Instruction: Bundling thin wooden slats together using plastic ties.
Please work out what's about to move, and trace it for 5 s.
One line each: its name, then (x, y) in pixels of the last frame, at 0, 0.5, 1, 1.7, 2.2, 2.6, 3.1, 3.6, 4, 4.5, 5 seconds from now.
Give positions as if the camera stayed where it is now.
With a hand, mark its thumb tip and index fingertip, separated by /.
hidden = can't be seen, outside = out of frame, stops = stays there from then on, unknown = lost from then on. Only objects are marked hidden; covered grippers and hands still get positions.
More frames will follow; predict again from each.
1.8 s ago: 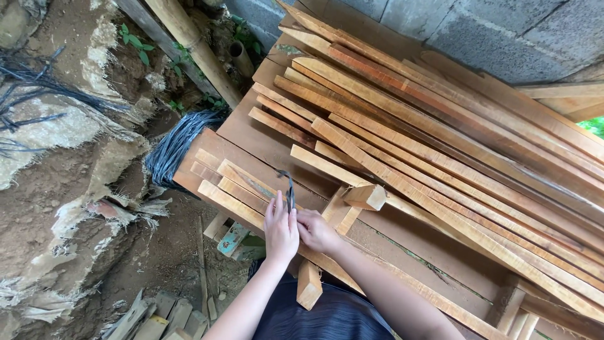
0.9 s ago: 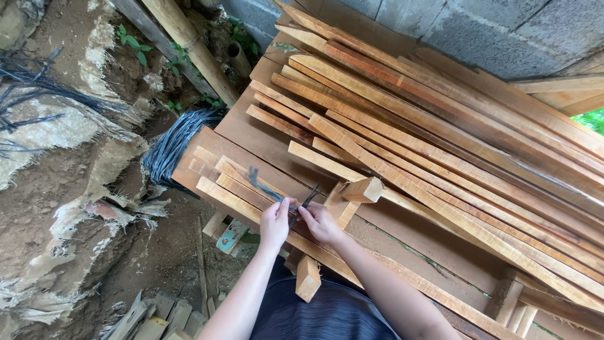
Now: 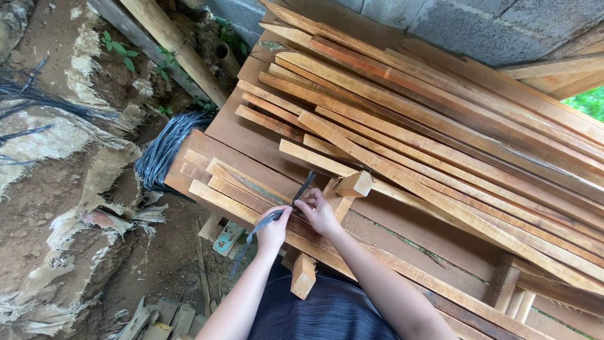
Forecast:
dark plastic tie: (288, 210) (280, 211) (281, 212) (288, 213) (289, 223) (297, 207) (298, 192) (298, 195) (290, 210) (295, 216) (291, 218)
left hand: (293, 211)/(292, 209) (292, 213)/(290, 209) (293, 211)/(290, 209) (294, 211)/(293, 214) (295, 239)/(280, 220) (293, 211)/(295, 208) (300, 188)/(299, 205) (297, 190)/(296, 207) (295, 214)/(295, 227) (300, 222)/(298, 229) (290, 221)/(291, 207)
right hand: (297, 202)/(306, 197) (296, 209)/(290, 205) (296, 216)/(291, 210) (299, 198)/(297, 209) (303, 202)/(300, 210) (301, 196)/(301, 205) (306, 190)/(303, 197) (304, 187)/(301, 194) (302, 190)/(297, 194) stops

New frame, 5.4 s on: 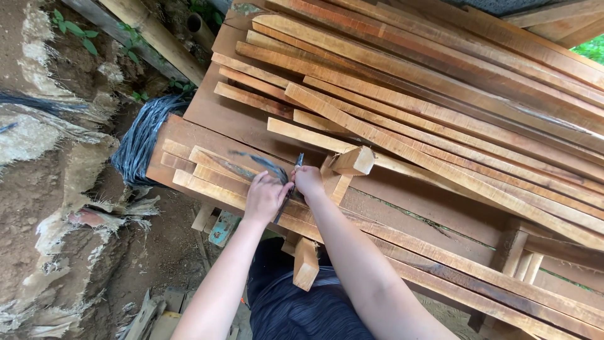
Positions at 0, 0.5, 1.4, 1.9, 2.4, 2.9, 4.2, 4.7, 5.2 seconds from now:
dark plastic tie: (286, 187) (292, 180) (299, 179) (302, 185) (302, 186) (304, 190) (300, 176) stops
left hand: (295, 186)/(281, 194) (290, 195)/(288, 192) (298, 195)/(295, 204) (300, 198)/(296, 207) (300, 201)/(296, 207) (300, 200)/(295, 208) (295, 188)/(292, 200) (294, 187)/(289, 195) (292, 185)/(289, 194)
right hand: (298, 168)/(292, 174) (293, 172)/(291, 174) (295, 169)/(294, 173) (297, 168)/(293, 170) (297, 166)/(292, 171) (293, 181)/(296, 186) (300, 179)/(296, 183) (304, 182)/(302, 188) (305, 176)/(296, 181)

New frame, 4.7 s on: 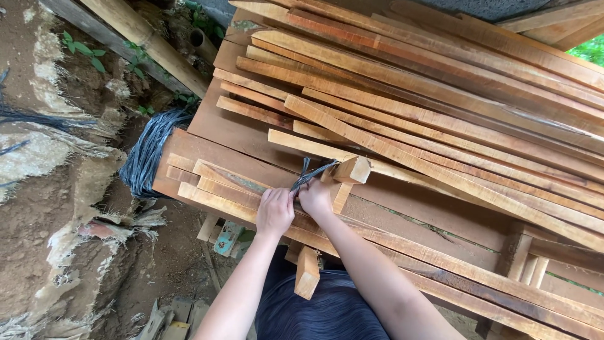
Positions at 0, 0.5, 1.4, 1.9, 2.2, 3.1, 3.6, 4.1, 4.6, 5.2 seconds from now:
dark plastic tie: (300, 183) (299, 181) (303, 194) (282, 172) (288, 174) (294, 180) (291, 178) (288, 182) (283, 188) (292, 194)
left hand: (293, 191)/(289, 199) (292, 190)/(289, 199) (297, 200)/(292, 210) (286, 174)/(287, 179) (290, 168)/(289, 170) (296, 191)/(293, 189) (293, 183)/(293, 184) (289, 184)/(291, 183) (289, 183)/(290, 183) (288, 170)/(280, 170)
right hand: (303, 186)/(301, 192) (305, 181)/(296, 186) (297, 178)/(291, 182) (286, 172)/(290, 172) (288, 181)/(288, 184) (293, 175)/(292, 182) (293, 184)/(298, 177) (294, 183)/(291, 184) (297, 187)/(295, 180) (301, 205)/(308, 207)

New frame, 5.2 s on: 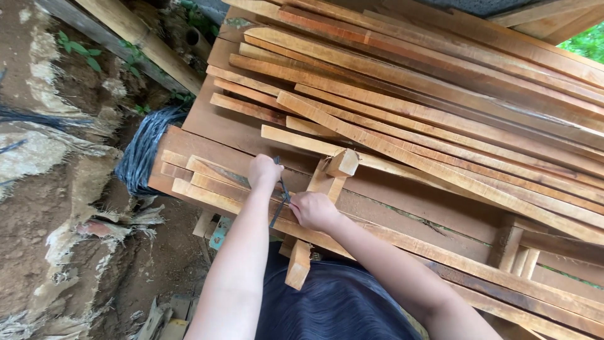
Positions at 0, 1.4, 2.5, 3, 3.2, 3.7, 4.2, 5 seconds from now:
bundle of thin wooden slats: (359, 241) (359, 241) (359, 241) (359, 241) (358, 233) (359, 231) (363, 221) (373, 228)
left hand: (281, 171)/(273, 171) (278, 158)/(282, 163) (289, 187)/(285, 189) (256, 199)/(227, 200) (257, 198)/(226, 208) (240, 199)/(251, 201) (245, 187)/(262, 196) (148, 158)/(145, 154)
right hand: (292, 206)/(300, 208) (289, 217)/(282, 217) (293, 167)/(288, 175) (281, 175)/(285, 180) (258, 189)/(271, 192) (253, 200)/(270, 198) (257, 168)/(270, 153) (166, 137)/(184, 126)

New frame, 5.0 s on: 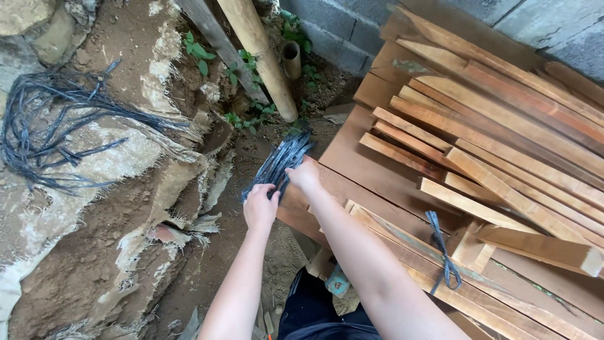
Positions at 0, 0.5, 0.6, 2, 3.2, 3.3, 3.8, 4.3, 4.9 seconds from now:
dark plastic tie: (290, 176) (295, 187) (298, 186) (558, 319) outside outside outside outside outside
bundle of thin wooden slats: (505, 314) (505, 314) (505, 314) (505, 314) outside outside outside outside outside
left hand: (278, 195)/(274, 190) (276, 195)/(272, 194) (276, 195)/(273, 194) (457, 294)/(447, 274) outside outside outside outside outside
right hand: (286, 171)/(301, 161) (303, 177)/(294, 181) (304, 172)/(299, 172) (562, 333)/(556, 330) outside outside outside outside outside

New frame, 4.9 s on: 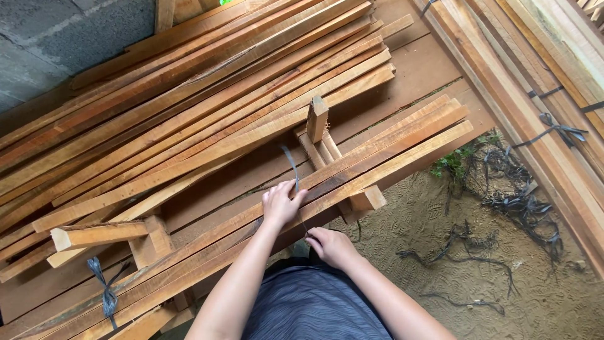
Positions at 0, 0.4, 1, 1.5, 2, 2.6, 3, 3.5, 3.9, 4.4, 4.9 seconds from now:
dark plastic tie: (296, 187) (308, 180) (339, 236) (338, 227) (303, 178) (294, 176) (294, 170) (300, 179) (291, 173) stops
left hand: (305, 190)/(295, 182) (307, 198)/(306, 191) (287, 199)/(277, 193) (284, 197)/(277, 196) (283, 191)/(278, 201) (291, 156)/(298, 163) (295, 165)/(301, 174) (289, 165)/(297, 172) (284, 163)/(292, 170) (283, 157)/(292, 162) (297, 174)/(295, 188)
right hand: (310, 241)/(310, 237) (308, 183)/(309, 178) (355, 242)/(353, 244) (345, 232)/(344, 235) (323, 229)/(320, 232) (315, 234)/(317, 240) (306, 207)/(306, 214) (300, 131)/(282, 154) (293, 180)/(293, 178) (295, 169)/(290, 168) (294, 150)/(288, 152)

